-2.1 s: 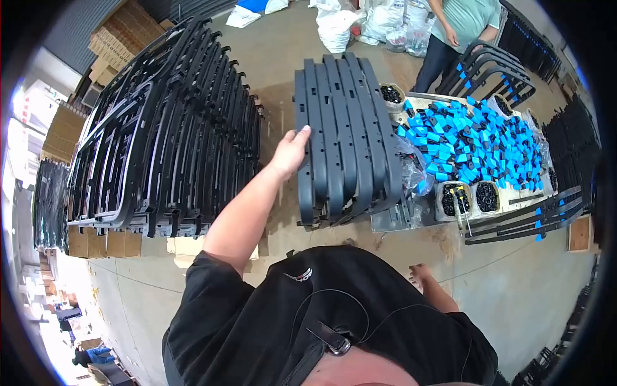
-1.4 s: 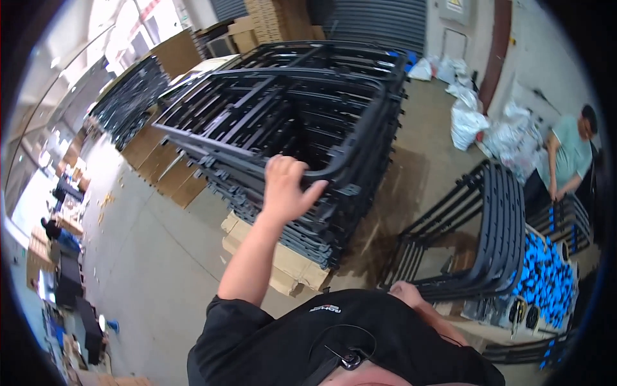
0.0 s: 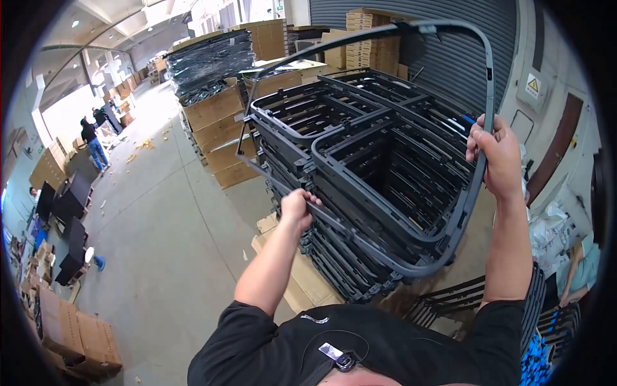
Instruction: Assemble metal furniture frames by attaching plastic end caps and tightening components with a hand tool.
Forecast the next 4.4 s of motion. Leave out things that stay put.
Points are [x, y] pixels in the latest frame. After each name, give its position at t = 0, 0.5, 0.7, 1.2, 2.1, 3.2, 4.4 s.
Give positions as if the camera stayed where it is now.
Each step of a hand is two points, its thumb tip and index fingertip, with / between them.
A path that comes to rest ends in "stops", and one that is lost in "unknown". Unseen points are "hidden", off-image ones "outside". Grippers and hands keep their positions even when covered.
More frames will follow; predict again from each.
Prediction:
black metal frame with rounded corners: [477, 179] [407, 188] [336, 261] [359, 384] [484, 332] [499, 302] [513, 299]
left hand: [306, 194]/[306, 193] [316, 294]/[322, 295] [329, 330]/[329, 338] [302, 359]/[300, 362] [301, 308]/[298, 312] [318, 325]/[314, 326] [299, 318]/[296, 314]
right hand: [476, 131]/[477, 124] [350, 271]/[355, 244] [346, 349]/[345, 326] outside [478, 333]/[484, 331] [510, 270]/[508, 278] [498, 305]/[517, 288]

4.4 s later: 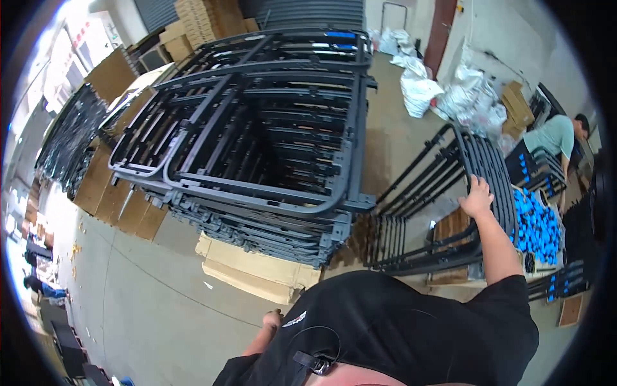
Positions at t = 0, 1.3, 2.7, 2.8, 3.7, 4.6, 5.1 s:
black metal frame with rounded corners: [470, 179] hidden hidden hidden [472, 193] stops
black metal frame with rounded corners: [364, 56] [344, 33] [444, 241] [480, 265] hidden [560, 277] [462, 196]
left hand: [283, 315]/[279, 312] [295, 202]/[289, 213] [203, 227]/[227, 216] [206, 228]/[230, 218] [478, 293]/[474, 304] [426, 268]/[427, 267] [394, 272]/[397, 272]
right hand: [459, 199]/[469, 171] [359, 41]/[355, 45] [463, 131]/[496, 86] [518, 171]/[545, 126] unknown

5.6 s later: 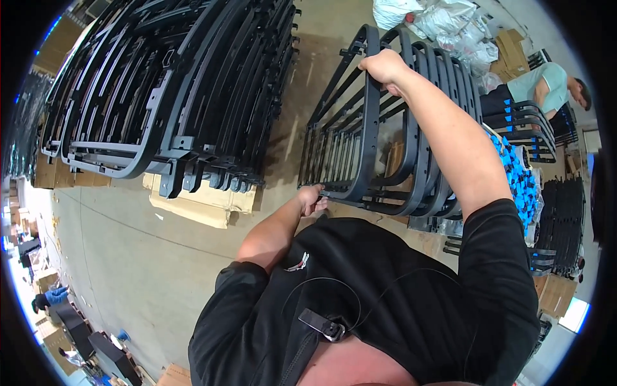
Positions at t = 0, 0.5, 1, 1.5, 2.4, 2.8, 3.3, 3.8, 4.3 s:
black metal frame with rounded corners: [371, 111] [410, 99] [404, 104] stops
black metal frame with rounded corners: [172, 87] [172, 87] [172, 87] [172, 87] outside outside [538, 142] [430, 83] [359, 123]
left hand: [323, 187]/[325, 193] [297, 199]/[297, 204] [139, 206]/[130, 203] [92, 154]/[80, 138] [98, 116]/[86, 75] [259, 187]/[246, 132] [378, 189]/[385, 165] [364, 200]/[358, 166] [328, 224]/[322, 201]
right hand: [362, 67]/[370, 75] [394, 136]/[393, 112] [290, 96]/[297, 87] [134, 227]/[141, 205] unknown

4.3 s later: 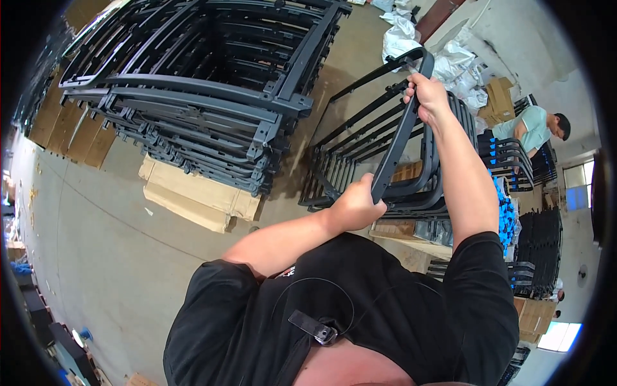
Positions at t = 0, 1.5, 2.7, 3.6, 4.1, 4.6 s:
black metal frame with rounded corners: [403, 130] [413, 115] [413, 113] [413, 113] hidden hidden
black metal frame with rounded corners: hidden hidden [71, 82] outside hidden [588, 171]
left hand: [382, 202]/[372, 186] [417, 142]/[405, 144] [85, 77]/[92, 78] outside outside [490, 166]/[503, 136]
right hand: [409, 76]/[411, 81] [452, 212]/[453, 211] [378, 136]/[380, 135] [395, 184]/[395, 186] [453, 85]/[457, 78] [582, 145]/[570, 132]

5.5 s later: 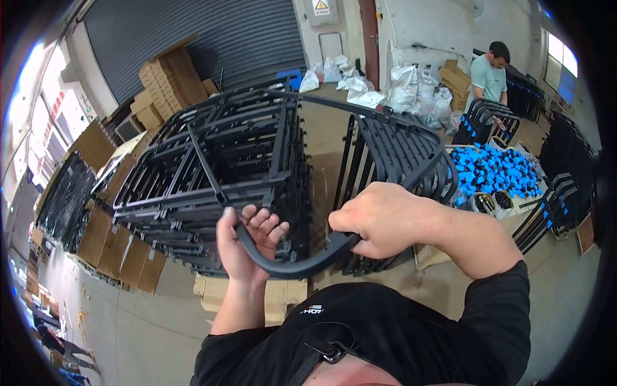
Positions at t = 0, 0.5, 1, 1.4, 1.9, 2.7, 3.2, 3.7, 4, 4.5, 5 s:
black metal frame with rounded corners: [376, 212] [340, 238] [356, 204] [418, 191] [475, 231] [369, 171] [352, 183] [356, 161] [363, 158] [359, 148] [347, 149]
black metal frame with one curved corner: hidden hidden hidden hidden hidden hidden hidden hidden [233, 144] [233, 144] [202, 156]
left hand: [225, 210]/[254, 207] [222, 248]/[221, 247] [247, 248]/[252, 245] [303, 232]/[304, 239] [361, 184]/[362, 195] [362, 245]/[361, 248] [353, 243]/[356, 241] [358, 210]/[362, 217] [366, 212]/[370, 225] [332, 240]/[334, 246] [239, 189]/[231, 180]
right hand: [356, 244]/[355, 229] [361, 258]/[376, 245] [380, 140]/[383, 154] [374, 162]/[401, 154] [419, 195]/[476, 181] [339, 129]/[345, 132] [332, 149]/[335, 151] [344, 124]/[347, 127] [394, 134]/[392, 134] [368, 197]/[374, 185] [320, 182]/[326, 177]

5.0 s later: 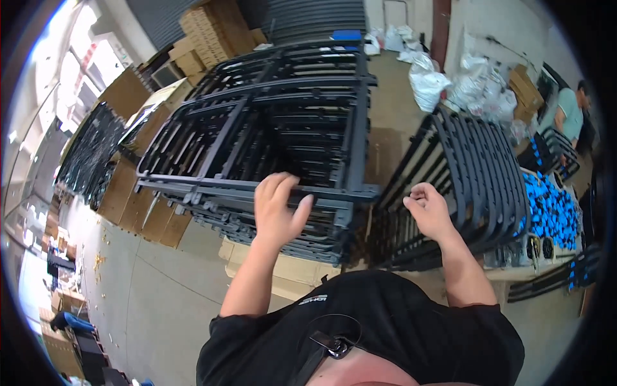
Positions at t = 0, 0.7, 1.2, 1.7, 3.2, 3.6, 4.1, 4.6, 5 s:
black metal frame with one curved corner: [255, 145] [239, 157] [258, 175] [238, 169] [489, 330] [469, 352] [468, 326] [427, 282] [415, 222]
left hand: [306, 198]/[297, 184] [254, 195]/[252, 207] [223, 234]/[213, 236] [239, 244]/[241, 253] [394, 354]/[398, 343] [426, 286]/[429, 290] [467, 281]/[465, 281] [441, 234]/[441, 236] [431, 180]/[433, 184]
right hand: [408, 201]/[413, 194] [366, 125]/[370, 128] [303, 105]/[311, 104] [275, 98]/[295, 97] [487, 375]/[491, 377] [473, 384]/[479, 384] [443, 363]/[448, 362] [432, 353]/[439, 346] [422, 380]/[422, 381]

